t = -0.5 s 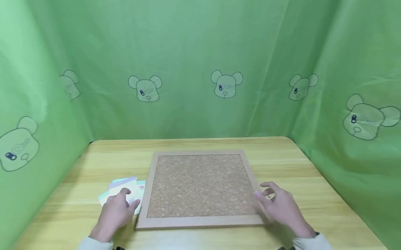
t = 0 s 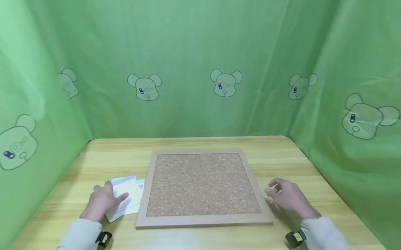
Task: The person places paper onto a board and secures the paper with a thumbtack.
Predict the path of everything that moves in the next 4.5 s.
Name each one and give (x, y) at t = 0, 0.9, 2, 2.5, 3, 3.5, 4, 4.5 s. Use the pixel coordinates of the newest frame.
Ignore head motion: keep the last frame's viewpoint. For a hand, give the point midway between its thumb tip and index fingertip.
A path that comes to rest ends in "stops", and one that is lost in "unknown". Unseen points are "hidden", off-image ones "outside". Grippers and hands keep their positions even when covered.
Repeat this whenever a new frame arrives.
white note paper with purple header: (126, 192) (125, 192) (120, 188) (120, 177) (122, 172) (129, 172) (137, 175) (142, 177)
small metal thumbtack: hidden hidden hidden hidden (270, 198) (269, 193) (264, 191) (259, 192)
left hand: (130, 187) (128, 197) (120, 190) (124, 181) (127, 175) (134, 175) (141, 177) (147, 180)
right hand: (276, 187) (281, 199) (282, 201) (282, 200) (281, 196) (278, 192) (272, 192) (267, 192)

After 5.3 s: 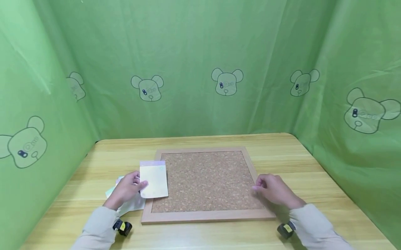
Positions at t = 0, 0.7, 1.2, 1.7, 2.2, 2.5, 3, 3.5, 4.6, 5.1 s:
white note paper with purple header: (154, 179) (158, 184) (160, 189) (163, 194) (165, 195) stops
small metal thumbtack: (253, 189) (246, 187) (242, 188) (238, 190) (231, 191) (226, 191) (221, 191) (217, 191) (202, 188) (192, 188)
left hand: (157, 180) (160, 185) (163, 185) (167, 189) (170, 193) stops
right hand: (263, 188) (258, 188) (254, 188) (249, 189) (240, 190) (235, 191) (230, 191) (225, 191) (212, 188) (203, 188)

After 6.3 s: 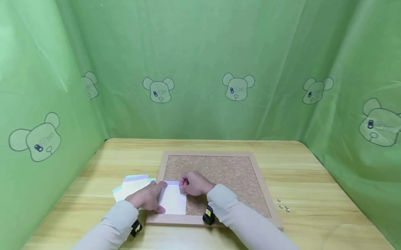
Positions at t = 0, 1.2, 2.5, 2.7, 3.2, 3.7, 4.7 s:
small metal thumbtack: (181, 186) (175, 181) (174, 183) hidden hidden hidden (175, 183)
right hand: (192, 188) (185, 181) stops

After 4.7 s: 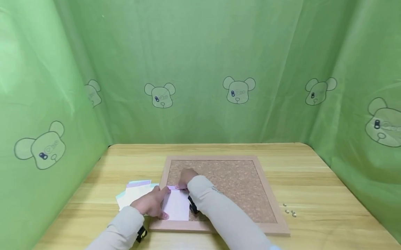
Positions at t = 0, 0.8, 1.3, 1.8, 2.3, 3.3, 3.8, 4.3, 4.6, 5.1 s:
left hand: (179, 203) (179, 202) (179, 204) (179, 204) (175, 204) (150, 198) (144, 197) (143, 202) (143, 200) (140, 202)
right hand: (190, 186) (193, 187) (203, 191) (219, 192) (231, 194) (260, 203) (277, 202) (291, 204) (297, 206) (299, 209)

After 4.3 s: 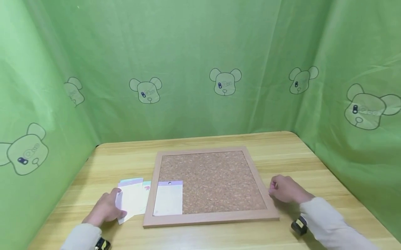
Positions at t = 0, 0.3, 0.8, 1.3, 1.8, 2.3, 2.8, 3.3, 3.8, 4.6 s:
white note paper with purple header: (130, 197) (131, 196) (131, 197) (128, 195) (129, 189) (130, 185) (138, 179) (144, 178) (153, 182) (161, 182)
small metal thumbtack: hidden hidden hidden hidden hidden (281, 190) (279, 186) (276, 186) (274, 189) (266, 187)
left hand: (135, 200) (135, 198) (132, 200) (130, 193) (133, 191) (133, 184) (140, 181) (146, 179) (155, 182) (163, 182)
right hand: (279, 190) (285, 192) (286, 195) (287, 195) (288, 193) (289, 191) (289, 188) (286, 186) (283, 187) (275, 187)

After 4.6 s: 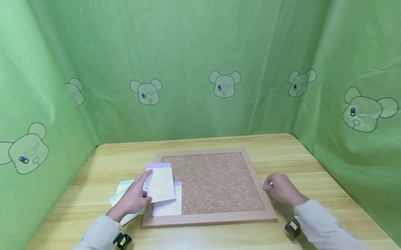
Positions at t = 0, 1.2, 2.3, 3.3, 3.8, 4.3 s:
white note paper with purple header: (160, 183) (175, 184) (189, 191) (197, 199) stops
small metal thumbtack: (265, 188) (249, 188) (227, 188) (213, 190) (205, 185) (199, 184)
left hand: (162, 183) (178, 185) (190, 189) (199, 197) stops
right hand: (274, 188) (257, 187) (237, 187) (222, 189) (215, 185) (209, 183)

